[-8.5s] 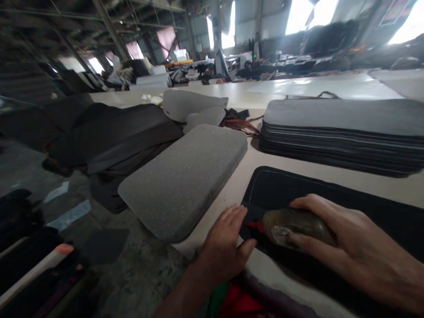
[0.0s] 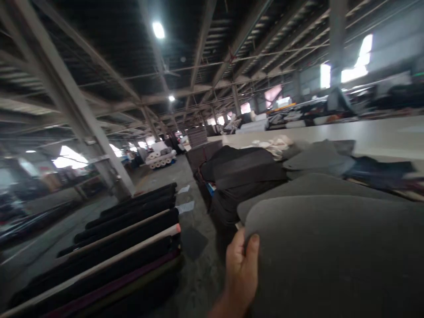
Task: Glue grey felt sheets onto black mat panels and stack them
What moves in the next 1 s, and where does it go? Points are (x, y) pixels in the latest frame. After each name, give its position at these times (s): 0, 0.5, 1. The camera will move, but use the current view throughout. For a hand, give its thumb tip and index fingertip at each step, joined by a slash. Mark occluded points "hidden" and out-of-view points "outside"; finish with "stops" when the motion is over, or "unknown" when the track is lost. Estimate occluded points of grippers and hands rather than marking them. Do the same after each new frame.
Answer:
left hand: (255, 235)/(258, 229) outside outside

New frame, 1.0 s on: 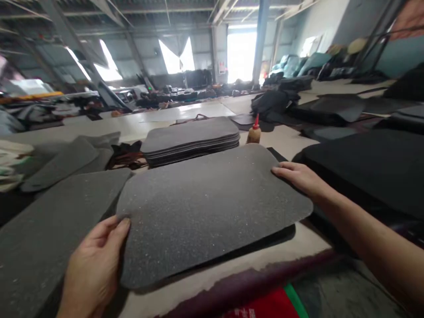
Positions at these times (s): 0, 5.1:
grey felt sheet: (209, 208) (217, 219)
left hand: (130, 221)/(127, 217) (196, 235)/(196, 213)
right hand: (271, 170)/(272, 175) (255, 206)/(252, 196)

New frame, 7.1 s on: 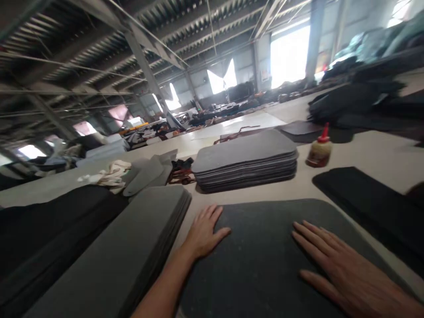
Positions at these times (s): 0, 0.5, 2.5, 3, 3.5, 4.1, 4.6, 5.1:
black mat panel: hidden hidden hidden hidden (237, 117) (236, 127) (236, 130) hidden
grey felt sheet: (265, 261) (259, 255) hidden hidden (231, 63) (234, 147) (231, 124) (232, 144)
right hand: (302, 274)/(292, 236) (293, 283)/(286, 235) unknown

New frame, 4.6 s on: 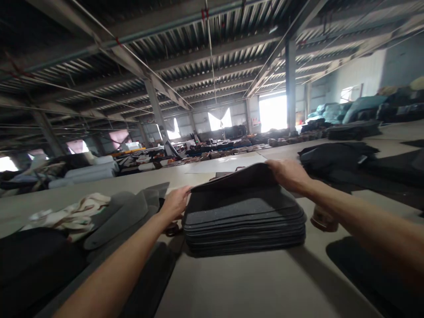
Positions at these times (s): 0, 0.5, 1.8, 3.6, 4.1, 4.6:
grey felt sheet: (233, 173) (233, 194) (234, 197) (242, 199) stops
left hand: (190, 191)/(195, 189) (189, 205)/(197, 200) unknown
right hand: (272, 165)/(266, 164) (285, 194)/(271, 192) (282, 188)/(284, 186) unknown

